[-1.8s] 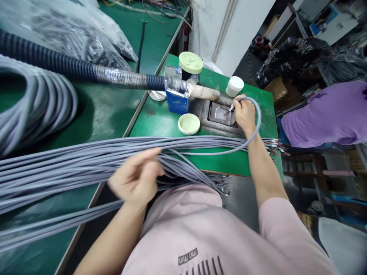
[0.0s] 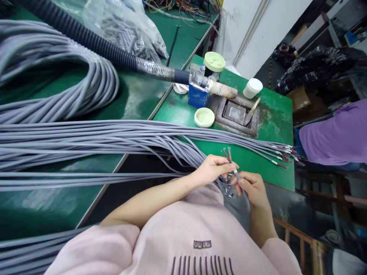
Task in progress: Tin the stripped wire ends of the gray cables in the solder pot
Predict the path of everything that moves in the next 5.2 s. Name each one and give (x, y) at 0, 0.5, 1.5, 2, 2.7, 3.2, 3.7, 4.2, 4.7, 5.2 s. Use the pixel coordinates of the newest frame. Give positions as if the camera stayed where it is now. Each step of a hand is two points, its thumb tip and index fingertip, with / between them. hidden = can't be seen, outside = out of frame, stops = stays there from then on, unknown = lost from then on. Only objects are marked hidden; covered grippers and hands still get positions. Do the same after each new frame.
gray cable with stripped wire ends: (245, 192) (240, 192) (239, 189) (239, 189) (241, 185) (242, 183) (242, 183) (239, 155) (241, 169) (234, 161)
left hand: (238, 167)/(235, 173) (237, 165)/(226, 175) (227, 163)/(227, 160) (222, 155)/(219, 155) (225, 154)/(223, 157) (231, 152)/(227, 154) (230, 152)/(226, 155) (229, 149)/(226, 151) (213, 149)/(213, 135) (211, 154)/(217, 147)
right hand: (238, 180)/(233, 186) (235, 180)/(229, 186) (231, 176)/(227, 181) (231, 176)/(226, 181) (238, 172)/(231, 181) (240, 169)/(237, 181) (241, 167)/(236, 179) (231, 156)/(229, 147) (216, 118)/(220, 123) (209, 114)/(211, 117)

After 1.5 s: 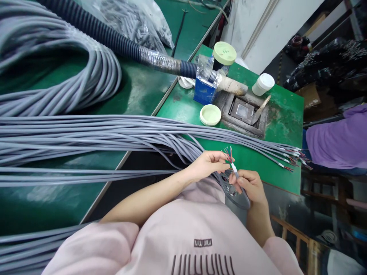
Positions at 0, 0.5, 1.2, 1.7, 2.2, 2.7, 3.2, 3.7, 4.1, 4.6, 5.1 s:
gray cable with stripped wire ends: (245, 194) (245, 195) (247, 190) (248, 187) (248, 187) (247, 158) (248, 174) (240, 162) (251, 164) stops
left hand: (234, 167)/(234, 162) (229, 158)/(225, 157) (233, 156)/(229, 159) (239, 155)/(234, 157) (238, 155)/(233, 157) (237, 152)/(233, 154) (220, 151)/(220, 135) (217, 155)/(223, 147) stops
right hand: (237, 179)/(232, 184) (238, 179)/(231, 184) (245, 176)/(236, 184) (247, 172)/(242, 185) (247, 170)/(242, 183) (238, 159)/(236, 149) (224, 117)/(228, 123) (215, 112)/(217, 115) (237, 107)/(239, 111) (248, 110)/(250, 113) (248, 111)/(250, 113)

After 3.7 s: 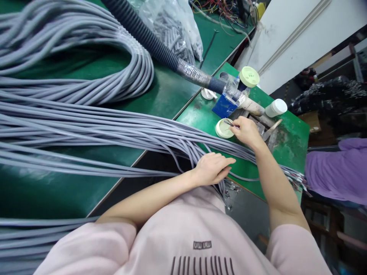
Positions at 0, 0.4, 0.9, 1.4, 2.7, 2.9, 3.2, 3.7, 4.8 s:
gray cable with stripped wire ends: (248, 180) (258, 183) (257, 183) (257, 183) (246, 175) (245, 179) (242, 196) (236, 197) (237, 202)
left hand: (229, 169)/(235, 162) (228, 170)/(235, 164) (228, 169)/(234, 164) (229, 169)/(234, 164) (242, 154)/(245, 170) (245, 159)/(240, 177) (242, 161)/(237, 173) (238, 158)/(234, 155) (238, 153)/(233, 156)
right hand: (231, 127)/(232, 130) (253, 126)/(253, 130) (260, 130)/(260, 132) (260, 130)/(260, 133) (241, 175)/(238, 183) (241, 182)/(233, 187) (239, 182)/(228, 190) (231, 175)/(224, 180) (232, 175)/(225, 182)

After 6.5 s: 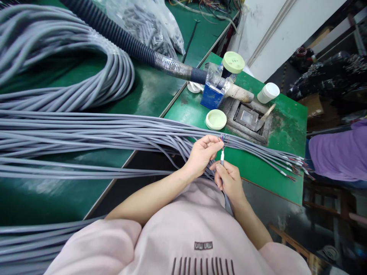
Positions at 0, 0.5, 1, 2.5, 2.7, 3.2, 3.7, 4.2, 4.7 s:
gray cable with stripped wire ends: (222, 170) (223, 170) (233, 183) (254, 159) (253, 157) (268, 155) (274, 154) (275, 154) (288, 218)
left hand: (224, 143)/(219, 144) (222, 142)/(218, 143) (224, 157)/(223, 156) (220, 152)/(222, 151) stops
right hand: (217, 164)/(209, 169) (218, 163)/(211, 168) (226, 151)/(221, 160) (219, 115)/(225, 121) (218, 116)/(224, 121) (244, 112)/(251, 118) (253, 115)/(258, 119) (255, 114)/(260, 119) (351, 182)/(335, 179)

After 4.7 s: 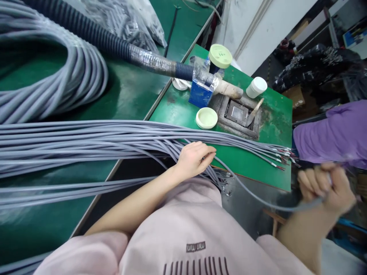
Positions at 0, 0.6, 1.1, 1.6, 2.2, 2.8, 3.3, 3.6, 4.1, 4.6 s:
gray cable with stripped wire ends: hidden hidden (262, 160) (253, 201) (243, 192) (242, 192) (242, 193) (242, 194) (248, 194) (246, 195)
left hand: (214, 154)/(215, 153) (226, 156)/(226, 147) (234, 158)/(231, 160) (247, 172)/(248, 166) (240, 159)/(234, 155) (239, 154)/(235, 152) (240, 154)/(236, 153) (243, 155)/(236, 152) (240, 162)/(238, 162) (234, 152)/(229, 152)
right hand: (333, 170)/(320, 169) (239, 198)/(235, 196) (252, 165)/(248, 157) (259, 179)/(249, 176) (239, 171)/(232, 173) (236, 170)/(228, 172) (236, 170)/(228, 171) (235, 170)/(228, 173) (239, 163)/(231, 161) (239, 151)/(236, 155)

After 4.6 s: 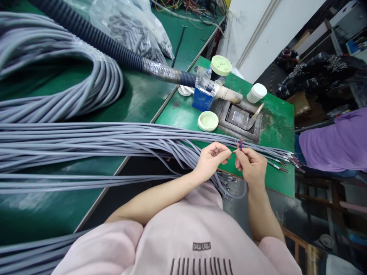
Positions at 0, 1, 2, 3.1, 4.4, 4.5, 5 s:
gray cable with stripped wire ends: (243, 193) (243, 154) (258, 146) (258, 145) (252, 181) (249, 181) (234, 180)
left hand: (232, 151)/(228, 152) (217, 158)/(218, 157) (217, 158)/(218, 157) (217, 158)/(218, 157) (242, 151)/(241, 150) (241, 152)/(241, 147) (234, 157)/(243, 155)
right hand: (237, 150)/(234, 155) (212, 117)/(214, 121) (246, 115)/(248, 119) (245, 116)/(247, 119) (247, 154)/(245, 143) (248, 156)/(248, 142) (237, 166)/(235, 149)

